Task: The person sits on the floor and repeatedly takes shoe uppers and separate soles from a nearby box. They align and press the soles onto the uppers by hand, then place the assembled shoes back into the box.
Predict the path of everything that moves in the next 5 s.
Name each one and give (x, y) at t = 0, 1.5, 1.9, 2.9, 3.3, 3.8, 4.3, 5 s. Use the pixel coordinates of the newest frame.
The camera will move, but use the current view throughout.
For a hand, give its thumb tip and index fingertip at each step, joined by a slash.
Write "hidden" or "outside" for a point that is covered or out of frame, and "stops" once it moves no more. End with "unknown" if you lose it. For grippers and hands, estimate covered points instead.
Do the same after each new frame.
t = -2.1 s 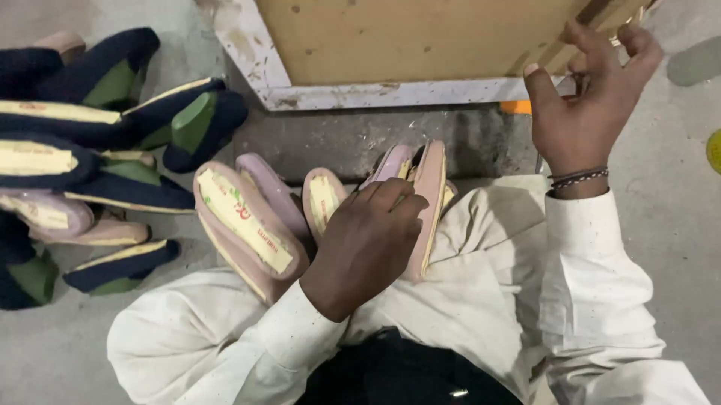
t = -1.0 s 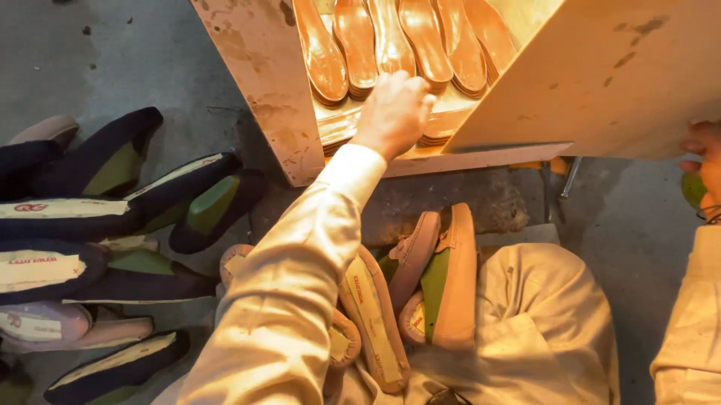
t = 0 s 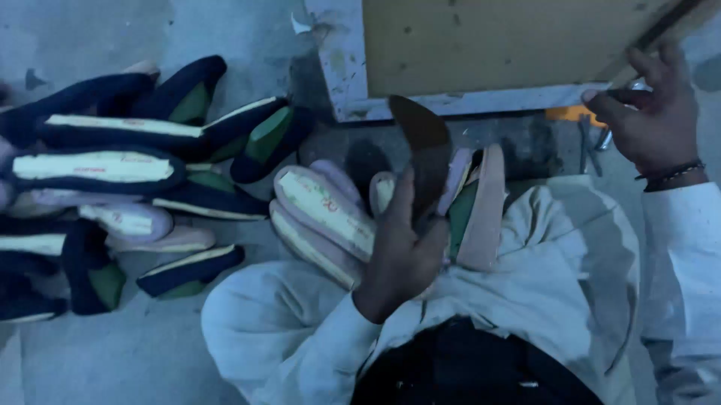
brown wooden box door: (507, 45) (530, 118) stops
brown rubber sole: (426, 152) (617, 323) (620, 320) (627, 337) (706, 312) (651, 324) (623, 315) (606, 307)
pink loafer upper: (324, 214) (664, 311) (668, 318) (633, 316) (647, 286) (641, 306) (624, 298) (609, 295)
left hand: (442, 212)/(413, 161) (639, 251)/(648, 212) (638, 260)/(653, 228) (646, 276)/(641, 234) (570, 316)/(540, 297) (592, 378)/(574, 298) (585, 372)/(567, 297) (578, 371)/(563, 296)
right hand: (586, 94)/(628, 55) (637, 312)/(661, 271) (638, 307)/(662, 266) (630, 318)/(643, 272) outside (697, 305)/outside (661, 281)/(692, 262) (647, 275)/(664, 249)

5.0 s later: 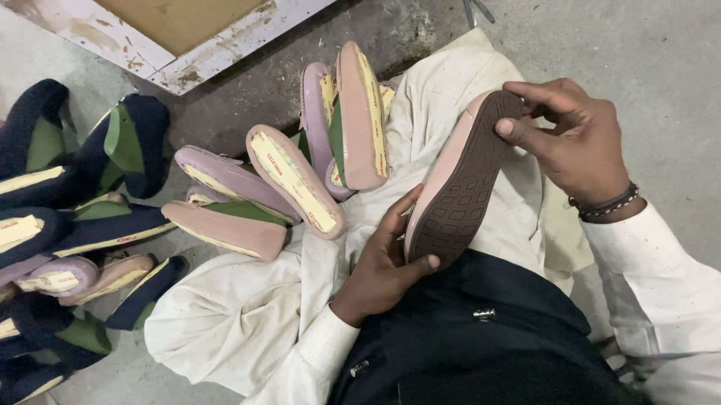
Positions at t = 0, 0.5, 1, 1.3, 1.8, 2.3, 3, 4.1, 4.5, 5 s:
brown rubber sole: (464, 180) (469, 206) (480, 219) (457, 210) (452, 202) (476, 179) (475, 181) (444, 215) (466, 240) (489, 243)
pink loafer upper: (448, 169) (459, 182) (467, 194) (460, 197) (465, 202) (492, 179) (484, 181) (455, 202) (469, 223) (491, 233)
left hand: (439, 259)/(421, 186) (496, 188)/(456, 109) (484, 182)/(460, 117) (444, 135)/(458, 89) (453, 205)/(444, 169) (523, 207)/(477, 170) (513, 220)/(461, 165) (445, 214)/(425, 143) (468, 213)/(464, 169) (425, 175)/(453, 197)
right hand: (503, 126)/(511, 88) (490, 178)/(513, 153) (503, 183)/(507, 183) (479, 148)/(473, 90) (505, 137)/(478, 119) (501, 255)/(537, 184) (470, 135)/(497, 107) (465, 235)/(480, 201) (466, 221)/(484, 208) (525, 153)/(474, 166)

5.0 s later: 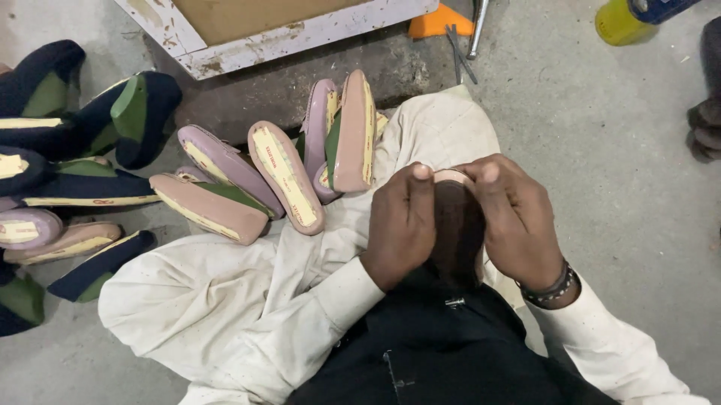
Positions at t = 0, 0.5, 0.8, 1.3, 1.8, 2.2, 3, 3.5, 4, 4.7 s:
brown wooden box door: (259, 16) (259, 16) (259, 16) (259, 16) (259, 16) (259, 16) (259, 16) (259, 16) (259, 16) outside
brown rubber sole: (455, 231) (483, 195) (473, 177) (443, 199) (439, 228) (379, 246) outside outside outside hidden
pink loafer upper: (457, 223) (480, 190) (474, 177) (433, 195) (429, 220) (371, 240) outside outside outside hidden
left hand: (414, 165)/(431, 193) (449, 147)/(457, 171) (433, 127)/(442, 150) (463, 184)/(440, 146) (463, 167)/(417, 196) (435, 188)/(408, 180) outside (117, 345)/(115, 373) (261, 174)/(262, 163) (301, 9)/(306, 8)
right hand: (490, 159)/(451, 170) (528, 181)/(485, 162) (469, 188)/(492, 139) (470, 213)/(476, 161) (465, 158)/(451, 146) (445, 165)/(428, 136) (104, 389)/(58, 392) (165, 372)/(148, 356) (277, 175)/(266, 177) outside

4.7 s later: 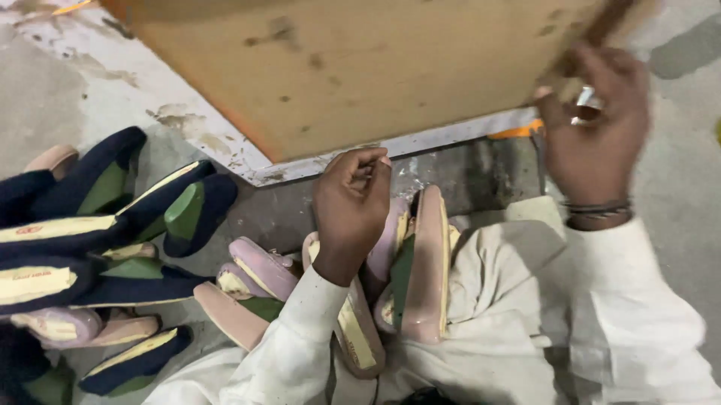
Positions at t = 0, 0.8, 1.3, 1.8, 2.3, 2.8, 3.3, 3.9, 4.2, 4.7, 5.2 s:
brown wooden box door: (372, 65) (378, 111) (383, 151) stops
brown rubber sole: hidden (349, 76) (492, 258) (660, 396) outside outside outside outside outside outside outside
pink loafer upper: (426, 264) (426, 264) (426, 264) (473, 272) outside outside outside (561, 380) (579, 394) (575, 397) (557, 389)
left hand: (382, 161)/(385, 154) (316, 97)/(297, 64) (462, 263)/(486, 220) (499, 246)/(464, 228) (594, 350)/(610, 305) outside/(631, 343) (639, 403)/(635, 357) (531, 382)/(518, 336) outside outside/(535, 396) outside/(534, 393)

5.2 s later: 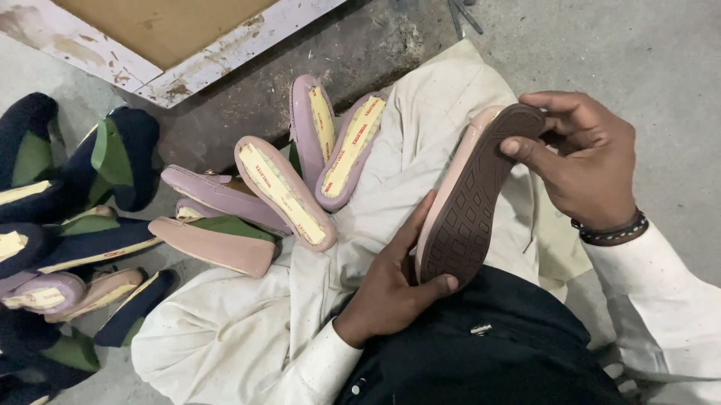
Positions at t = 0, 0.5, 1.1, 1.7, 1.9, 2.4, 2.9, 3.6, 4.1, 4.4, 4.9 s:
brown rubber sole: (473, 197) (469, 198) (472, 233) (475, 246) (457, 235) (434, 210) (447, 193) (448, 194) (411, 232) (407, 228) (419, 240)
pink loafer upper: (453, 182) (453, 184) (465, 197) (465, 213) (468, 222) (453, 206) (466, 190) (462, 190) (419, 221) (419, 212) (424, 221)
left hand: (457, 279)/(435, 194) (458, 279)/(436, 193) (502, 223)/(458, 121) (473, 203)/(463, 134) (443, 158)/(464, 111) (437, 215)/(442, 186) (490, 227)/(468, 194) (486, 239)/(443, 179) (384, 212)/(367, 170) (407, 229)/(373, 166) (418, 226)/(388, 188)
right hand: (505, 143)/(525, 102) (500, 141)/(515, 108) (504, 195)/(523, 185) (496, 207)/(519, 128) (482, 203)/(477, 114) (497, 160)/(467, 141) (475, 269)/(496, 200) (440, 139)/(470, 117) (483, 268)/(469, 221) (462, 268)/(463, 234) (424, 240)/(437, 210)

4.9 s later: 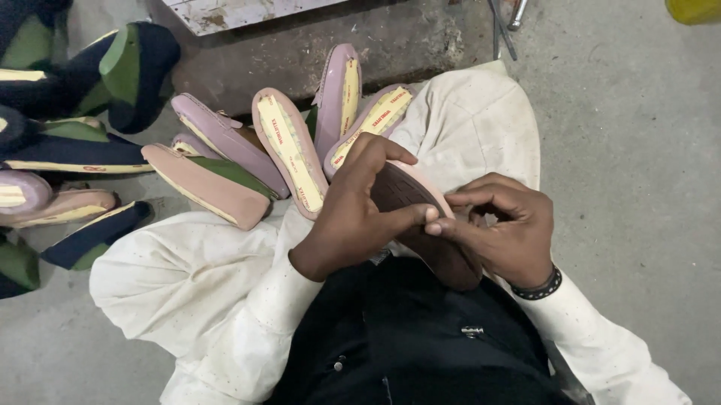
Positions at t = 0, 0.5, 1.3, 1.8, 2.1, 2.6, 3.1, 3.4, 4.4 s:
brown rubber sole: (426, 225) (444, 249) (465, 210) (504, 190) (520, 217) (268, 302) outside outside outside
pink loafer upper: (435, 208) (449, 237) (457, 213) (491, 189) (506, 203) (250, 282) outside outside outside
left hand: (432, 209)/(411, 167) (430, 170)/(447, 181) (400, 81)/(416, 128) (495, 163)/(482, 94) (506, 165)/(497, 177) (351, 214)/(328, 203) outside outside (252, 88)/(255, 70)
right hand: (428, 227)/(448, 202) (443, 195)/(454, 185) (450, 249)/(469, 150) (530, 199)/(528, 144) (526, 159)/(502, 131) (361, 188)/(346, 161) (58, 374)/outside (120, 358)/(97, 348) (268, 85)/(266, 89)

